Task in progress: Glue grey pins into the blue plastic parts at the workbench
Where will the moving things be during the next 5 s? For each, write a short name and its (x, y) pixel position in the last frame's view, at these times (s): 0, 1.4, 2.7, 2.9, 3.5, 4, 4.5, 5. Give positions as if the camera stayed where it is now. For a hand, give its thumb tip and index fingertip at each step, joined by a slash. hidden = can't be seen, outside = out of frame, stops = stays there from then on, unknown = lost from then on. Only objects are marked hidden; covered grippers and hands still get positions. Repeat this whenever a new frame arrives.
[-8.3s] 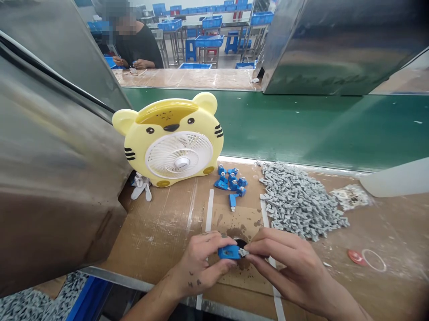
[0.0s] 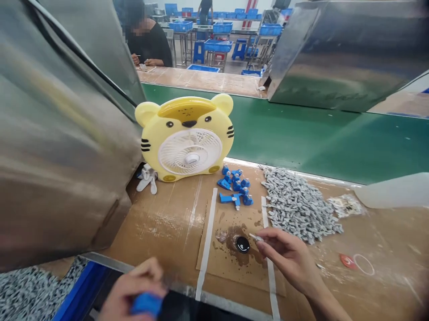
small grey pin: (256, 237) (241, 244) (245, 243) (246, 247) (247, 260) (243, 261) (243, 259) (250, 248)
blue plastic part: hidden (215, 245) (223, 244) (227, 245) (235, 261) (236, 260) (232, 258) (236, 246)
right hand: (257, 241)/(252, 236) (247, 247)/(245, 254) (256, 247)/(248, 249) (260, 251)/(254, 254) (252, 261)/(249, 266) (245, 262)/(244, 270) (245, 262)/(241, 261) (259, 250)/(249, 253)

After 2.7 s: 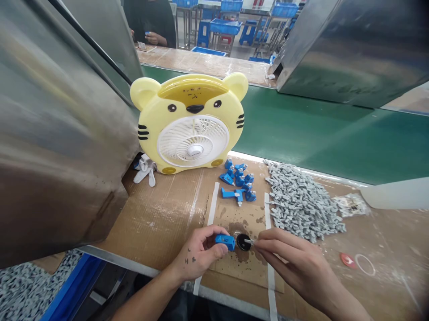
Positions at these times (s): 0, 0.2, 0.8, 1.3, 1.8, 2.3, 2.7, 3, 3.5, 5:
small grey pin: (249, 242) (251, 247) (252, 262) (248, 263) (249, 261) (255, 249) hidden hidden hidden hidden
blue plastic part: (225, 242) (229, 243) (239, 261) (241, 262) (238, 261) (240, 246) hidden hidden hidden hidden
bunch of blue parts with grey pins: (237, 177) (237, 177) (237, 177) (237, 177) (237, 177) (237, 177) (239, 181) (242, 179) (242, 151) (303, 151)
left hand: (230, 247)/(230, 240) (235, 250)/(235, 242) (248, 270)/(246, 260) (250, 272)/(244, 260) (241, 266)/(247, 252) (226, 234)/(229, 225) (240, 212)/(237, 178) (248, 199)/(243, 168) (250, 162)/(244, 144) (255, 161)/(259, 146)
right hand: (261, 247)/(252, 249) (266, 252)/(259, 255) (258, 263)/(255, 269) (250, 265)/(250, 273) (250, 264)/(246, 263) (266, 252)/(253, 254) (260, 199)/(264, 210) (254, 198)/(252, 174) (247, 159)/(247, 151) outside

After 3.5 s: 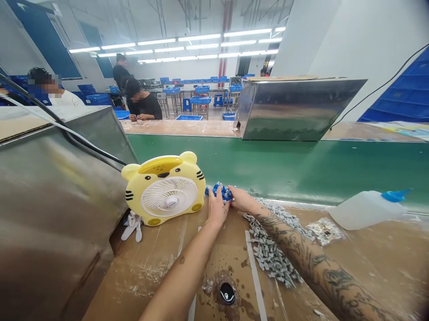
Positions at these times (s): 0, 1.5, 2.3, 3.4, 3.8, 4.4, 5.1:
bunch of blue parts with grey pins: (221, 193) (251, 192) stops
white squeeze bottle with blue nozzle: (365, 210) (365, 210) (416, 228) (295, 290) (295, 288) (293, 286) (295, 289)
left hand: (228, 202)/(220, 187) (231, 202)/(231, 187) (166, 262)/(170, 262) (166, 265)/(170, 271) stops
right hand: (225, 200)/(225, 192) outside (380, 231)/(358, 212) (288, 313)/(276, 293) (290, 310)/(278, 293) (286, 310)/(275, 290) (286, 311)/(279, 293)

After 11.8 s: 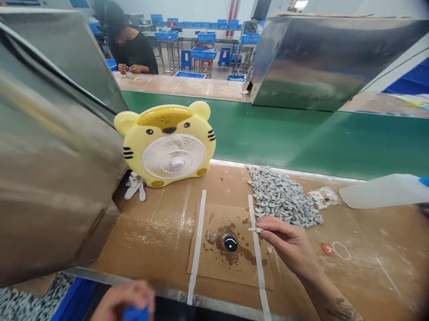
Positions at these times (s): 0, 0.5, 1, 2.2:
small grey pin: (255, 230) (236, 242) (236, 242) (227, 245)
blue plastic part: (136, 313) (204, 243) (205, 245) (221, 244)
left hand: (147, 316)/(154, 296) (211, 251)/(208, 240) (210, 252)/(212, 242) (219, 247)/(226, 239)
right hand: (260, 230)/(255, 228) (243, 244)/(239, 247) (244, 244)/(239, 247) (235, 249)/(226, 249)

